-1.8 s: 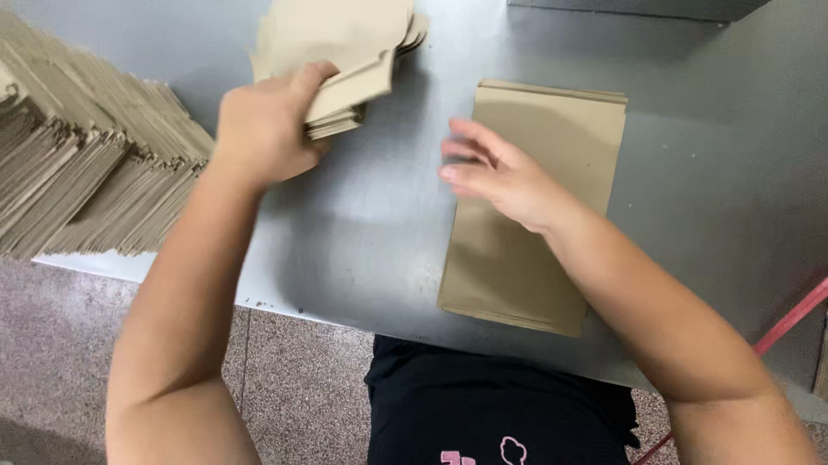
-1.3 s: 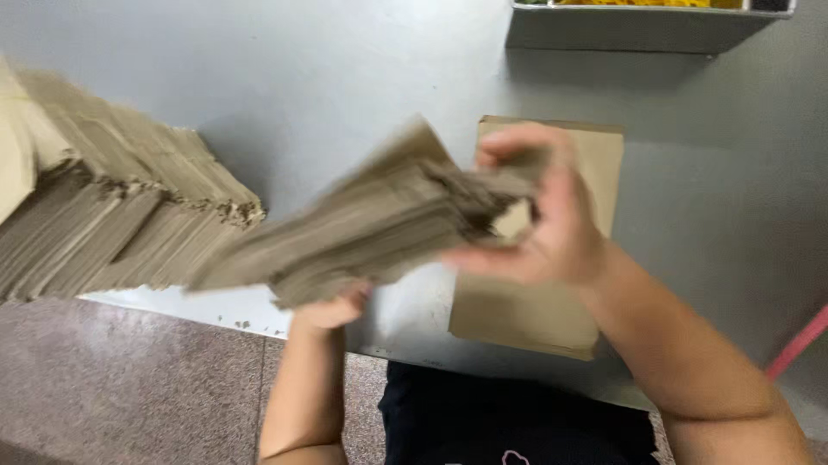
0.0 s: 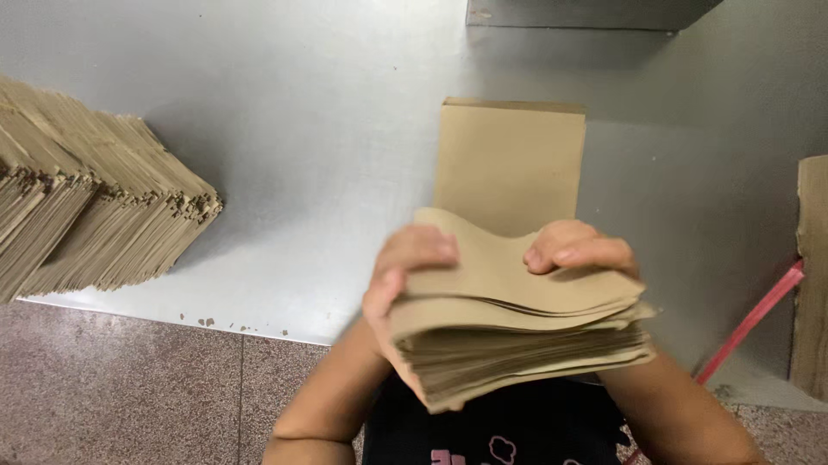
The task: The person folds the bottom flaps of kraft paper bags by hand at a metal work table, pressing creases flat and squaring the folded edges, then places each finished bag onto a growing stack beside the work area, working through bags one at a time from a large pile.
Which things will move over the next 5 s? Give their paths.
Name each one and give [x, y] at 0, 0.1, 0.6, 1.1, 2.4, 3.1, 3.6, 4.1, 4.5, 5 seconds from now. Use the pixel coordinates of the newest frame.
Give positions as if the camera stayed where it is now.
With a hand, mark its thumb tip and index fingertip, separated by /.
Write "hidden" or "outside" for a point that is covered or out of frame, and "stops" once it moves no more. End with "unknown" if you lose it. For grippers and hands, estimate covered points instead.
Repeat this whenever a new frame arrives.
stack of folded kraft bags: [517, 316] [503, 293] [521, 269] [505, 252] [561, 265] [582, 248] [371, 30] [409, 49] stops
left hand: [453, 398]/[411, 258] [453, 378]/[391, 235] [483, 326]/[415, 221] [484, 310]/[458, 257] [538, 292]/[536, 269] [491, 299]/[479, 255] outside/[332, 20] [411, 64]/[384, 32] [455, 323]/[461, 303] [461, 318]/[464, 306]
right hand: [564, 311]/[561, 251] [537, 323]/[560, 247] [544, 326]/[570, 207] [462, 371]/[464, 267] [493, 299]/[525, 243] [494, 340]/[553, 263] [554, 249]/[563, 222] [500, 343]/[497, 295] stops

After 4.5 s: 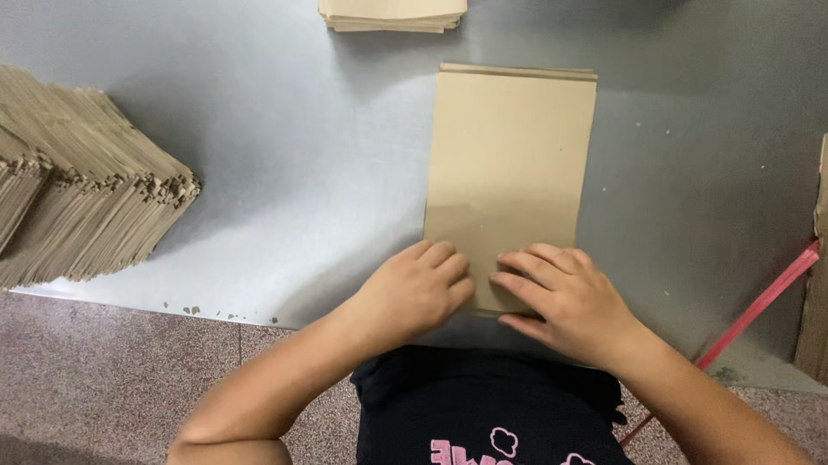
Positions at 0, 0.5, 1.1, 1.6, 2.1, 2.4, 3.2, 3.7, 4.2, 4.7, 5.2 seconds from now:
kraft paper bag: [508, 191] [508, 193] [470, 242] [468, 250] [507, 240] [496, 263] [416, 207] [317, 158] stops
left hand: [451, 306]/[457, 286] [457, 301]/[460, 288] [463, 314]/[445, 212] [439, 285]/[465, 220] [483, 249]/[480, 218] [470, 235]/[479, 224] [352, 247]/[365, 233] [450, 311]/[454, 288] [441, 299]/[453, 287] [449, 307]/[451, 293] [446, 305]/[445, 298]
right hand: [506, 322]/[499, 277] [502, 322]/[499, 275] [576, 293]/[565, 275] [534, 264]/[529, 258] [567, 239]/[562, 202] [560, 233]/[562, 206] [531, 248]/[553, 222] [498, 311]/[493, 285] [503, 315]/[487, 280] [507, 319]/[490, 283] [512, 316]/[491, 283]

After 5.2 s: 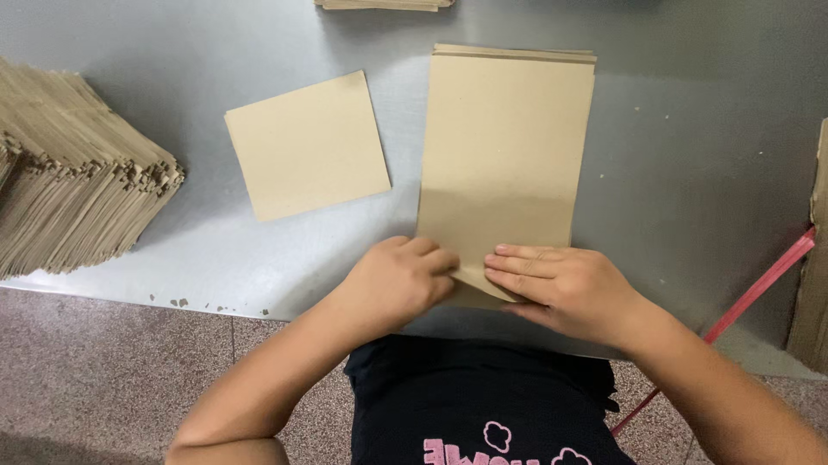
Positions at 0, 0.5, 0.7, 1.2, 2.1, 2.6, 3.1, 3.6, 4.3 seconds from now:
kraft paper bag: [503, 174] [501, 175] [502, 173] [501, 173] [492, 186] [490, 158] [493, 156] [409, 134] [307, 128]
left hand: [440, 296]/[440, 289] [449, 299]/[451, 286] [459, 300]/[442, 287] [440, 290]/[443, 287] [433, 245]/[445, 220] [437, 179]/[432, 158] [438, 215]/[428, 160] [371, 183]/[383, 154] [441, 291]/[451, 277]
right hand: [507, 306]/[486, 274] [511, 306]/[485, 273] [512, 304]/[486, 274] [512, 305]/[491, 275] [550, 284]/[546, 232] [554, 178]/[609, 116] [523, 253]/[535, 214] [494, 310]/[494, 279] [518, 306]/[508, 279]

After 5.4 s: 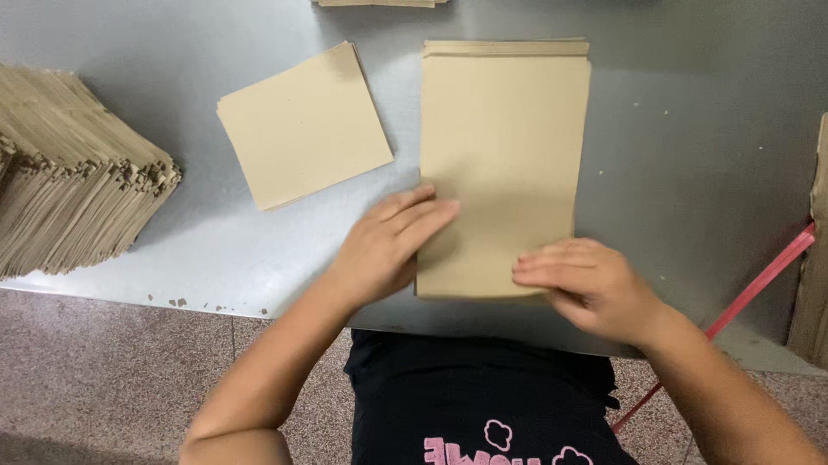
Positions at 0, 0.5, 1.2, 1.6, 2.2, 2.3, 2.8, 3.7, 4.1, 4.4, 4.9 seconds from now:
kraft paper bag: [499, 181] [494, 178] [490, 177] [463, 173] [337, 139] stops
kraft paper bag: hidden hidden hidden hidden [502, 173] [502, 173] [503, 172] [511, 190] [517, 184] [519, 169] [515, 171]
left hand: [422, 253]/[449, 230] [440, 210]/[418, 163] [433, 250]/[448, 211] [399, 225]/[421, 192] [462, 307]/[475, 286] [463, 303]/[476, 283] [461, 301]/[472, 284] [430, 272]/[445, 257] [452, 226]/[448, 175] [468, 177]/[466, 146] [471, 235]/[456, 161]
right hand: [542, 298]/[518, 278] [548, 212]/[587, 151] [549, 272]/[554, 237] [508, 300]/[502, 275] [518, 303]/[508, 271] [519, 297]/[509, 270] [515, 296]/[506, 273] [553, 295]/[533, 281] [566, 232]/[586, 196] [571, 202]/[622, 142] [516, 263]/[525, 228]

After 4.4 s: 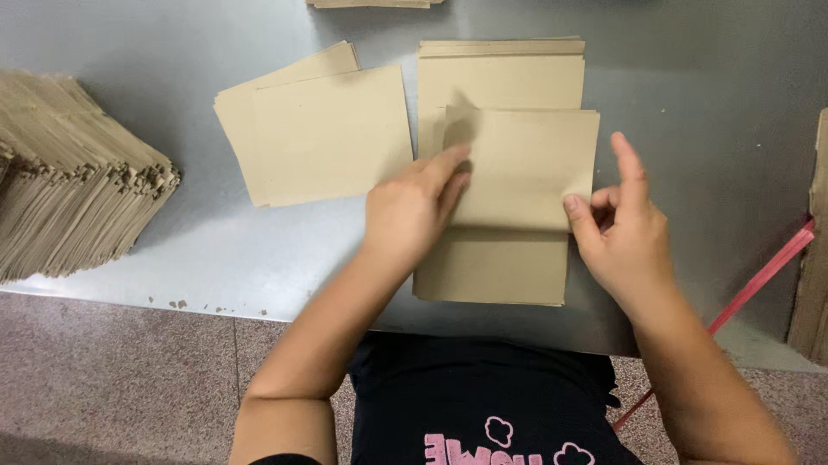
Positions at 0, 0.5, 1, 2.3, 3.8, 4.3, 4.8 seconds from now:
kraft paper bag: [517, 168] [513, 170] [512, 166] [312, 122] stops
left hand: [467, 177]/[464, 146] [470, 234]/[455, 161] [459, 223]/[481, 187] [443, 294]/[457, 278] [440, 300]/[443, 293] [451, 304]/[445, 288] [452, 285]/[456, 247]
right hand: [569, 201]/[620, 141] [515, 262]/[524, 227] [508, 306]/[509, 288] [505, 296]/[502, 280] [507, 305]/[500, 282] [508, 312]/[499, 280] [514, 292]/[497, 274]

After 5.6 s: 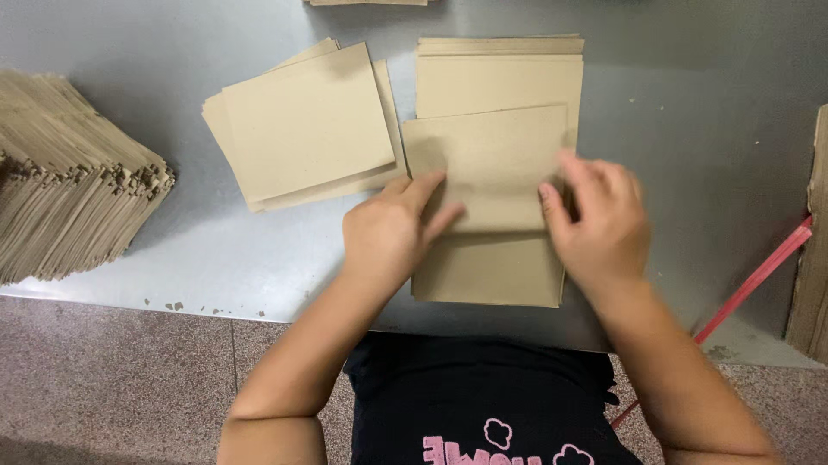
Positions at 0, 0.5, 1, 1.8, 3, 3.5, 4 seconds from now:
kraft paper bag: [486, 171] [489, 173] [340, 130] [301, 123] stops
kraft paper bag: hidden hidden [499, 171] [502, 189] [492, 178] [508, 174] [308, 128]
left hand: [454, 208]/[437, 172] [442, 238]/[456, 195] [335, 193]/[344, 170] [449, 212]/[422, 142] [423, 243]/[420, 193] [434, 231]/[455, 199] [361, 231]/[368, 199]
right hand: [536, 197]/[555, 164] [543, 269]/[551, 234] [498, 300]/[496, 285] [554, 229]/[590, 170] [552, 285]/[561, 233] unknown

